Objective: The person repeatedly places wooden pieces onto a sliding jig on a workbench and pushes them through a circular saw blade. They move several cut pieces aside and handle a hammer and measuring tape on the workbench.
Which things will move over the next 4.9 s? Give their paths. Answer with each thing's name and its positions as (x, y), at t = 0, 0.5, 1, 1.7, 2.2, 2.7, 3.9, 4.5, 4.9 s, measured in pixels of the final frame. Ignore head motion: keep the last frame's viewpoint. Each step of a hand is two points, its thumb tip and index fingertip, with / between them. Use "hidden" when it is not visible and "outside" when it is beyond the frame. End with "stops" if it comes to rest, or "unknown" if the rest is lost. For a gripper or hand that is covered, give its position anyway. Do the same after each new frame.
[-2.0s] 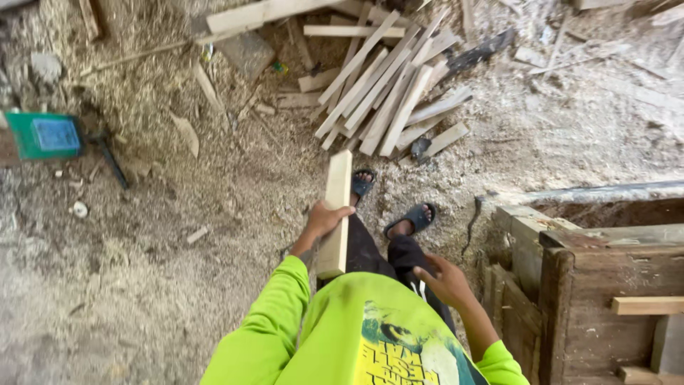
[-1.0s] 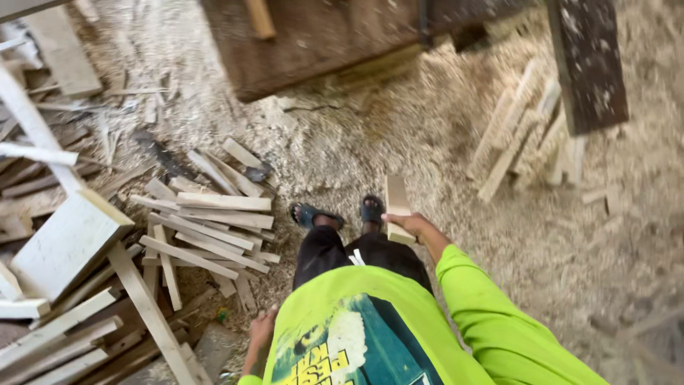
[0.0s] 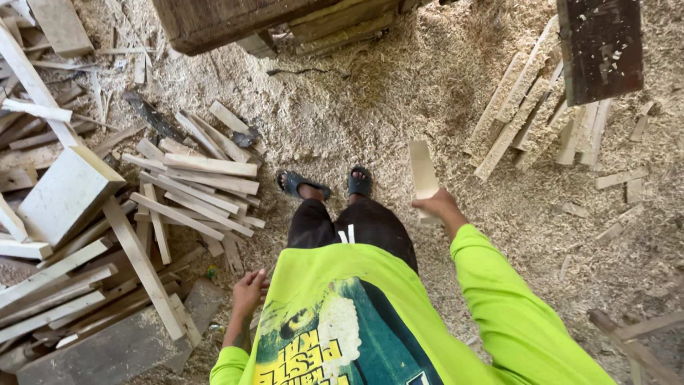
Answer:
short pale wooden plank: (424, 182) (422, 178) (415, 194) (375, 160) stops
pale plank with a dark crack: (211, 166) (211, 166) (211, 166) (211, 166) (211, 166) (211, 166) (203, 239) (197, 255) (193, 248)
left hand: (264, 268)/(265, 269) (270, 271)/(274, 270) (268, 273)/(268, 272) (233, 299)/(236, 302) (212, 269)/(214, 273) (206, 267)/(191, 274) (195, 251)/(180, 267) (178, 246)/(186, 247) (172, 241)/(178, 244)
right hand: (413, 203)/(424, 197) (403, 199)/(416, 195) (391, 212)/(409, 212) (329, 262)/(346, 257) (260, 197)/(273, 186) (197, 226)/(201, 207) (194, 238)/(197, 241) (217, 192)/(222, 184) (212, 196)/(224, 191)

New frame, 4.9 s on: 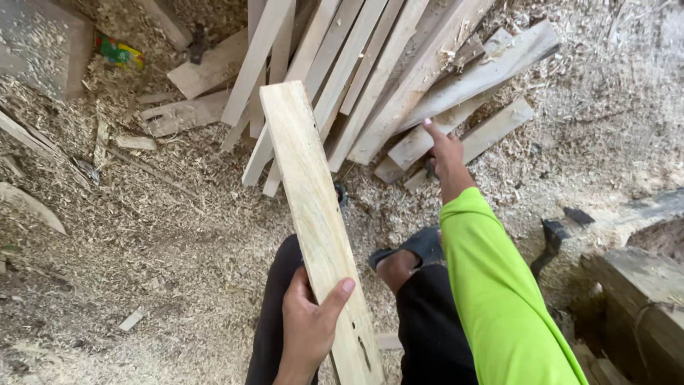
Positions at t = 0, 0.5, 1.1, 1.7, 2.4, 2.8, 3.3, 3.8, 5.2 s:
pale plank with a dark crack: (321, 235) (334, 229) (336, 230) (360, 260) (320, 271) (321, 256) outside outside outside
pale yellowish wooden plank: (438, 127) (438, 127) (502, 156) (426, 269) (352, 254) (355, 253) outside outside outside
greyish-white wooden plank: (481, 75) (467, 73) (484, 118) (365, 217) (518, 95) (518, 95) (518, 95) (518, 95) hidden
pale plank with a brown knot: hidden hidden (450, 114) (450, 114) (450, 114) (461, 133) outside outside outside
left hand: (348, 280)/(337, 265) (358, 275)/(346, 269) (359, 281)/(342, 270) (374, 309)/(363, 271) (335, 302)/(322, 269) (339, 294)/(322, 255) outside outside outside
right hand: (426, 121)/(434, 129) (406, 114)/(433, 119) (459, 158)/(476, 150) (404, 259)/(395, 245) (397, 158)/(393, 158) (416, 162)/(417, 175) outside outside outside

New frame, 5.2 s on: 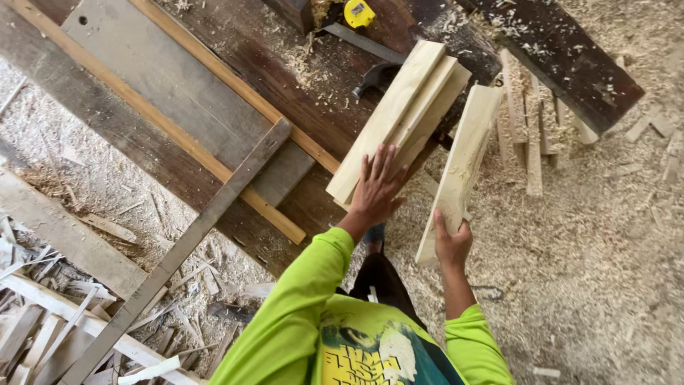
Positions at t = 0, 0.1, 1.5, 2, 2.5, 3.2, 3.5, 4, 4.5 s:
pale yellowish wooden plank: (410, 130) (439, 149) stops
pale plank with a brown knot: (460, 173) (457, 156) (162, 182) (207, 227) (210, 217) (209, 210) (213, 199) (208, 184) (188, 192)
wooden sliding jig with a long fence: (256, 158) (256, 158) (256, 158) (256, 158) (236, 166) (232, 160) (233, 153) (230, 140) (225, 146)
left hand: (403, 198)/(401, 162) (411, 186)/(407, 148) (224, 217)/(207, 195) (259, 246)/(238, 224) (256, 227)/(227, 205) (249, 218)/(224, 185) (251, 212)/(224, 183) (250, 206)/(221, 176) (244, 203)/(217, 174)
right hand: (436, 203)/(445, 206) (437, 211)/(448, 211) (312, 111)/(313, 107) (327, 154)/(332, 140) (291, 190)/(258, 164) (277, 185)/(244, 156) (272, 182)/(246, 161) (266, 172)/(242, 153) (265, 175)/(240, 153)

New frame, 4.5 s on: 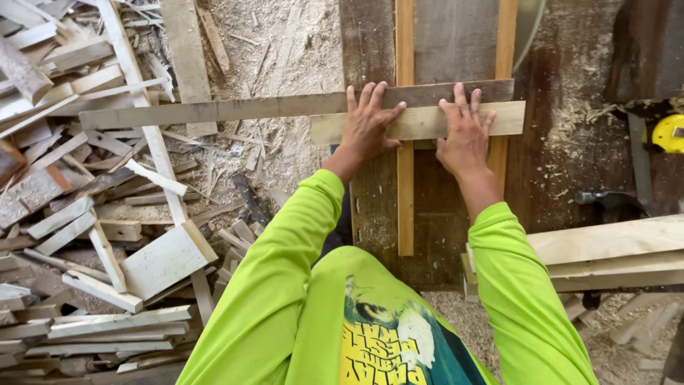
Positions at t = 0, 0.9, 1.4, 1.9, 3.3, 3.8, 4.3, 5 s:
pale plank with a brown knot: (418, 123) (412, 93) (412, 85) (412, 82) (414, 164) (433, 228) (564, 168) (503, 128)
wooden sliding jig with a long fence: (454, 93) (454, 60) (457, 51) (458, 48) (455, 132) (466, 157) stops
left hand: (397, 148)/(403, 102) (395, 118)/(402, 75) (397, 109)/(402, 67) (396, 106)/(402, 64) (402, 183)/(407, 147) (419, 238)/(438, 205) (345, 138)/(335, 131) (408, 120)/(394, 107)
right hand: (438, 141)/(441, 103) (451, 104)/(445, 69) (446, 98)/(444, 62) (447, 96)/(443, 60) (446, 177)/(447, 145) (431, 237)/(430, 214) (632, 161)/(609, 163) (554, 117)/(549, 120)

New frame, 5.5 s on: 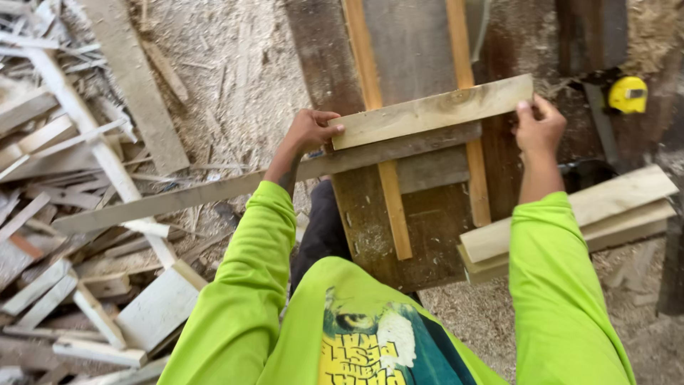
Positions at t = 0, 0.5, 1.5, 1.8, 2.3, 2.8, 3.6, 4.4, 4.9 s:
pale plank with a brown knot: (432, 112) (415, 111) (393, 97) (391, 83) (386, 65) (388, 52) (382, 115) (476, 178) (505, 320)
wooden sliding jig with a long fence: (427, 141) (427, 141) (448, 114) (447, 100) (439, 80) (435, 65) (429, 134) (434, 167) (434, 167)
left hand: (341, 125)/(338, 114) (320, 130)/(318, 119) (409, 142)/(422, 99) (407, 123)/(420, 78) (403, 106)/(419, 59) (402, 93)/(419, 45) (406, 152)/(418, 110) (417, 236)/(403, 193) (478, 246)/(475, 206)
right hand: (521, 102)/(529, 92) (512, 98)/(510, 95) (424, 140)/(432, 101) (425, 119)/(430, 82) (420, 103)/(425, 62) (419, 89)/(425, 48) (419, 146)/(427, 112) (438, 246)/(435, 216) (520, 328)/(514, 326)

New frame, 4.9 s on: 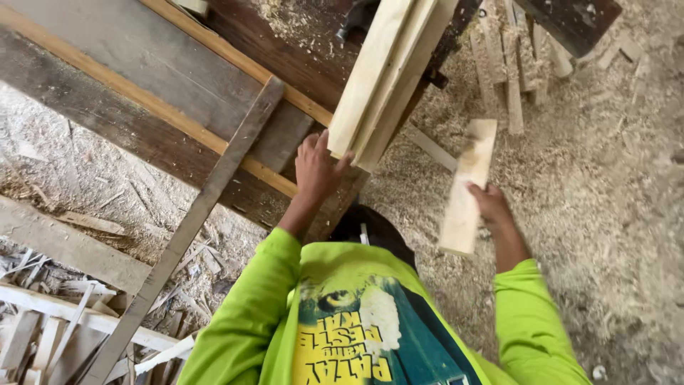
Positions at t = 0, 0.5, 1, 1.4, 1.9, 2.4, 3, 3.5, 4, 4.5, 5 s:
pale plank with a dark crack: (369, 70) (391, 53) (278, 168) (255, 176) (238, 166) (203, 148) (186, 134) (169, 123) (163, 118) (153, 117) (238, 188)
pale plank with a brown knot: (468, 186) (413, 205) (413, 205) (413, 205) (413, 205) (413, 205) (413, 205) hidden hidden hidden hidden
wooden sliding jig with a long fence: (251, 126) (251, 126) (251, 126) (251, 126) (232, 127) (195, 108) (181, 90) (163, 77) (157, 70) (146, 67) (239, 139)
left hand: (355, 155)/(328, 129) (374, 128)/(351, 115) (275, 224)/(250, 204) (260, 221)/(233, 199) (254, 188)/(225, 165) (220, 174)/(190, 146) (213, 159)/(176, 134) (198, 148)/(162, 123) (191, 142)/(156, 116) (188, 136)/(152, 113) (268, 200)/(240, 182)
right hand: (473, 183)/(473, 185) (445, 191)/(447, 186) (313, 179)/(287, 148) (291, 178)/(256, 159) (271, 168)/(235, 152) (239, 148)/(198, 128) (225, 137)/(184, 121) (210, 127)/(171, 110) (203, 120)/(164, 102) (196, 121)/(159, 100) (276, 186)/(245, 160)

